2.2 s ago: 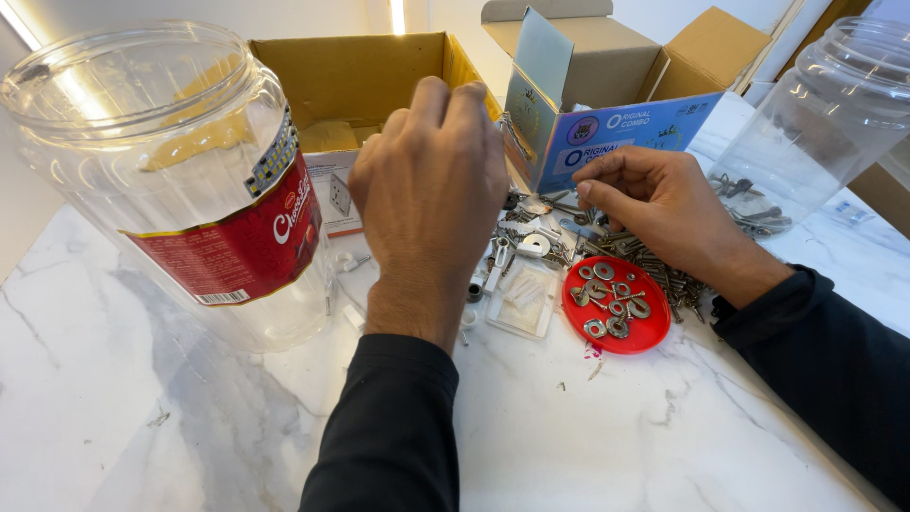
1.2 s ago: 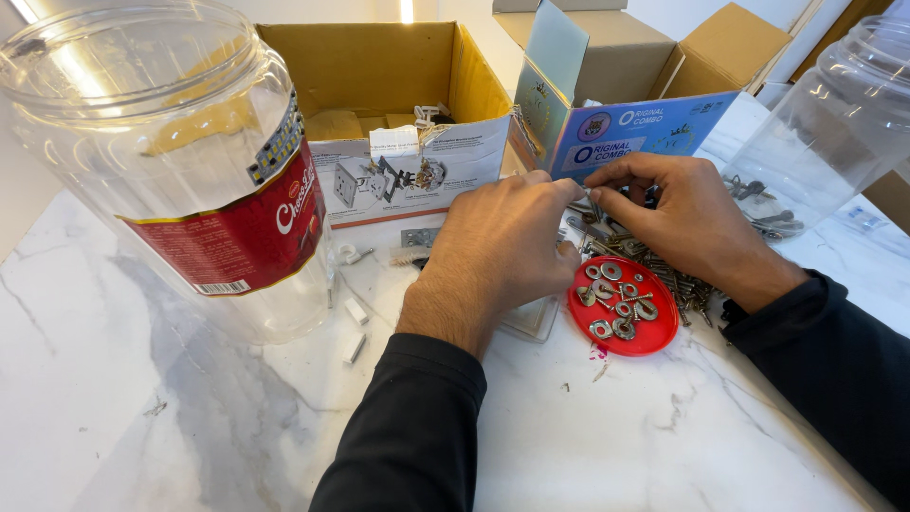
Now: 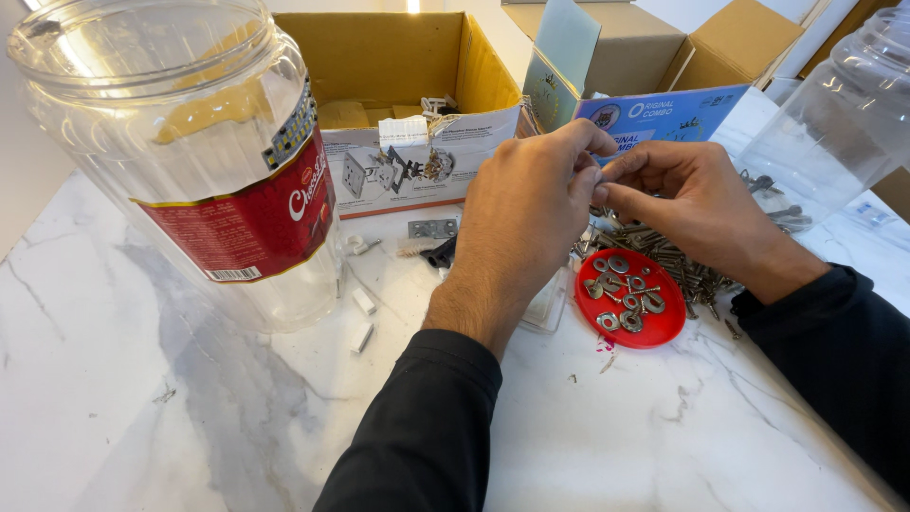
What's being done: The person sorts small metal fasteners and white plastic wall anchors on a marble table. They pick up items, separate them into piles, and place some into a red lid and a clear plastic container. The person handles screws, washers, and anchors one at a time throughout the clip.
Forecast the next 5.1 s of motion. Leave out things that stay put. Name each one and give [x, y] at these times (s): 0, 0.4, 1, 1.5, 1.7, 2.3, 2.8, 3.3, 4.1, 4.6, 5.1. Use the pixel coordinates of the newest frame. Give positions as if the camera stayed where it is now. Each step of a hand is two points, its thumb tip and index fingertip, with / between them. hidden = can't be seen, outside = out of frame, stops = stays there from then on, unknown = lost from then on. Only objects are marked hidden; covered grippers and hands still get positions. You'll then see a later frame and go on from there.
white plastic washer: hidden [619, 154] [662, 108] [684, 70] [652, 87] hidden hidden hidden hidden hidden hidden
left hand: [597, 170]/[602, 152] [591, 222]/[583, 180] [561, 215]/[585, 205] [566, 220]/[591, 209] [601, 180]/[605, 146] [584, 133]/[578, 127] [511, 112]/[485, 77] [515, 116]/[499, 99] [505, 181]/[528, 163] [506, 213]/[522, 195] [510, 215]/[523, 208]
right hand: [604, 195]/[595, 183] [628, 161]/[626, 158] [672, 121]/[668, 105] [675, 118]/[684, 62] [660, 137]/[660, 88] [653, 149]/[615, 136] [616, 162]/[599, 155] [612, 167]/[596, 159] [553, 288]/[543, 250] [560, 239]/[550, 219] [567, 235]/[555, 223]

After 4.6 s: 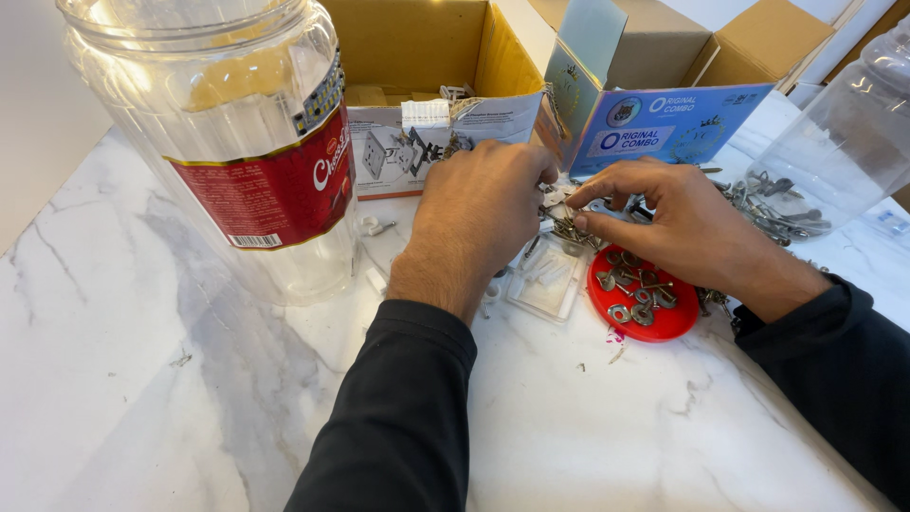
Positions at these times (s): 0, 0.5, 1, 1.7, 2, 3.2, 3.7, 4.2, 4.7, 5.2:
white plastic wall anchor: [560, 212] [560, 212] [594, 187] [640, 136] [633, 145] [629, 154] [639, 147] [636, 153] [626, 149] [631, 142]
white plastic wall anchor: hidden hidden hidden [582, 159] [592, 143] [607, 145] [580, 108] [553, 71] [559, 71] [635, 129]
left hand: [526, 198]/[543, 181] [530, 201]/[543, 195] [532, 197]/[544, 186] [555, 192]/[584, 152] [579, 157]/[591, 143] [599, 159]/[624, 125] [579, 76]/[573, 34] [540, 63]/[554, 29] [546, 73]/[559, 39] [644, 138]/[625, 125]
right hand: [580, 226]/[570, 207] [586, 223]/[575, 211] [609, 196]/[609, 185] [652, 134]/[628, 115] [648, 137]/[627, 131] [641, 137]/[621, 139] [650, 134]/[626, 130] [643, 139]/[625, 139] [634, 152]/[620, 136] [646, 141]/[627, 137]

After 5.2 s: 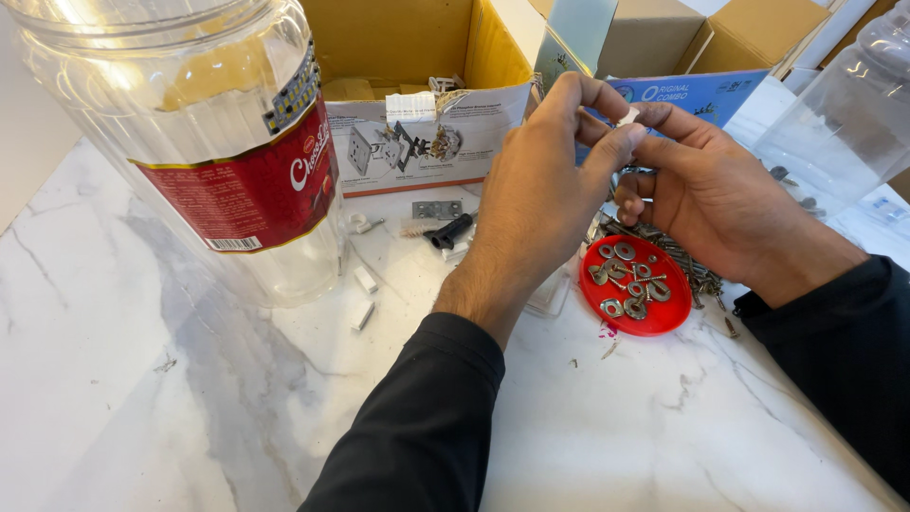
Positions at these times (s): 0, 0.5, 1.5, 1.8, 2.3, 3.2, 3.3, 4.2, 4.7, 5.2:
white plastic wall anchor: [624, 131] [630, 123] [645, 129] [653, 112] [668, 76] hidden hidden hidden hidden hidden
white plastic wall anchor: [627, 118] [594, 113] [655, 147] [627, 119] [606, 126] [612, 156] [610, 155] [603, 158] stops
blue cardboard box: [647, 71] [647, 71] [647, 71] [647, 71] [647, 71] [645, 67] [649, 67] [664, 53] [643, 52] [639, 54]
left hand: [636, 127]/[617, 113] [637, 144]/[611, 112] [675, 164]/[641, 156] [666, 124]/[652, 152] [635, 129]/[598, 156] [636, 164]/[603, 179] [633, 164]/[600, 183] [623, 169]/[593, 183] stops
right hand: [639, 130]/[620, 127] [646, 123]/[639, 114] [653, 127]/[626, 130] [676, 127]/[653, 128] [668, 81]/[674, 65] [639, 110]/[657, 79] [648, 108]/[666, 85] [695, 75]/[722, 56] [660, 75]/[687, 55] [658, 86]/[681, 65]

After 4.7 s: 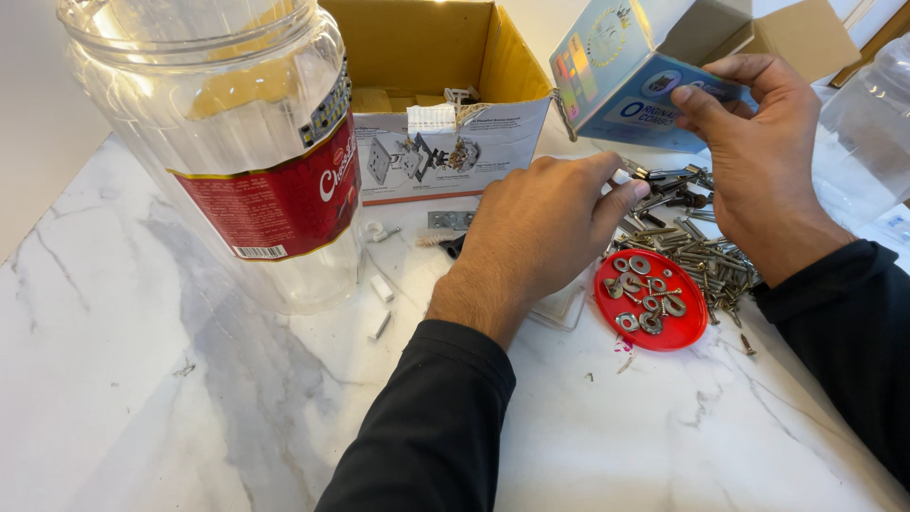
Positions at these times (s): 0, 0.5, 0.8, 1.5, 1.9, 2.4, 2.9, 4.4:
white plastic wall anchor: [621, 176] [620, 178] [617, 165] [617, 138] [626, 123] [635, 106] [621, 130] [622, 140]
left hand: [643, 190]/[605, 198] [641, 191]/[605, 197] [635, 171]/[598, 194] [630, 149]/[618, 130] [648, 116]/[602, 62] [621, 133]/[607, 114] [617, 144]/[626, 113] [629, 157]/[621, 121]
right hand: [679, 91]/[707, 72] [677, 102]/[700, 82] [651, 109]/[671, 83] [642, 119]/[636, 118] [651, 115]/[649, 108] [659, 109]/[670, 100] [641, 131]/[654, 98] [644, 136]/[633, 115]

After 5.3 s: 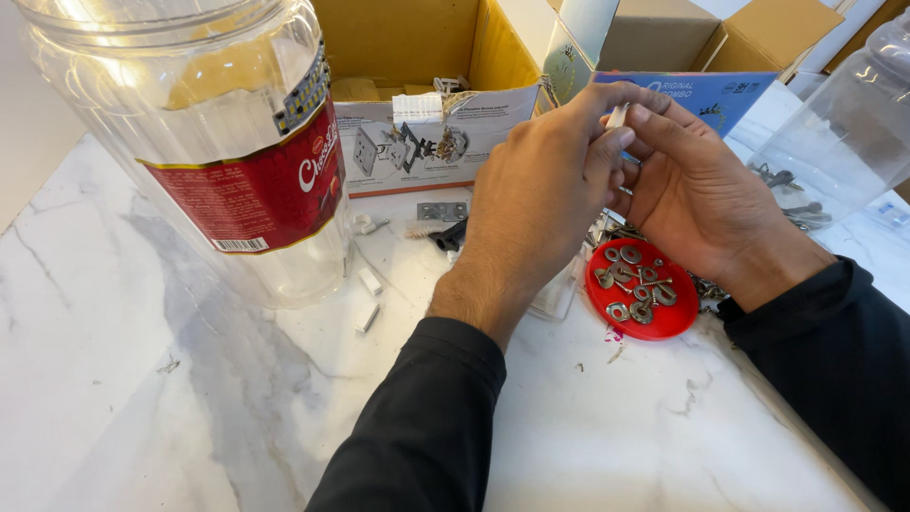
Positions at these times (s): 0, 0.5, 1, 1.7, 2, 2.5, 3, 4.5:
white plastic wall anchor: [617, 117] [598, 127] hidden hidden hidden hidden hidden hidden
white plastic wall anchor: hidden hidden hidden hidden [544, 227] [545, 218] [647, 92] hidden
left hand: [623, 139]/[630, 106] [596, 124]/[615, 102] [532, 204]/[540, 184] [537, 197]/[559, 175] [512, 176]/[546, 146] [518, 163]/[538, 148] [551, 186]/[551, 174] [535, 148]/[544, 142]
right hand: [641, 111]/[614, 98] [624, 127]/[614, 126] [571, 202]/[565, 176] [588, 187]/[590, 167] [569, 208]/[565, 190] [550, 225]/[544, 210] [644, 107]/[661, 99] [623, 127]/[624, 116]

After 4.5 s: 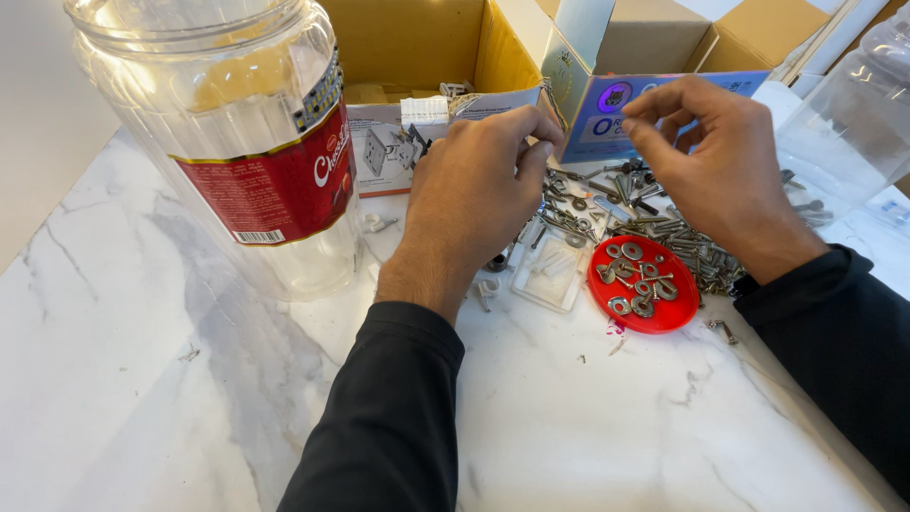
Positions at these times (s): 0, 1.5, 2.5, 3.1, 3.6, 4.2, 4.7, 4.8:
left hand: [540, 147]/[549, 142] [482, 83]/[547, 123] [535, 132]/[525, 158] [536, 126]/[523, 167] [535, 121]/[520, 184] [541, 128]/[525, 191] [541, 138]/[525, 175] [538, 141]/[526, 175]
right hand: [627, 127]/[628, 116] [598, 180]/[598, 164] [583, 193]/[583, 170] [578, 201]/[569, 185] [583, 202]/[565, 183] [580, 203]/[578, 182] [594, 196]/[576, 182] [604, 194]/[580, 181]

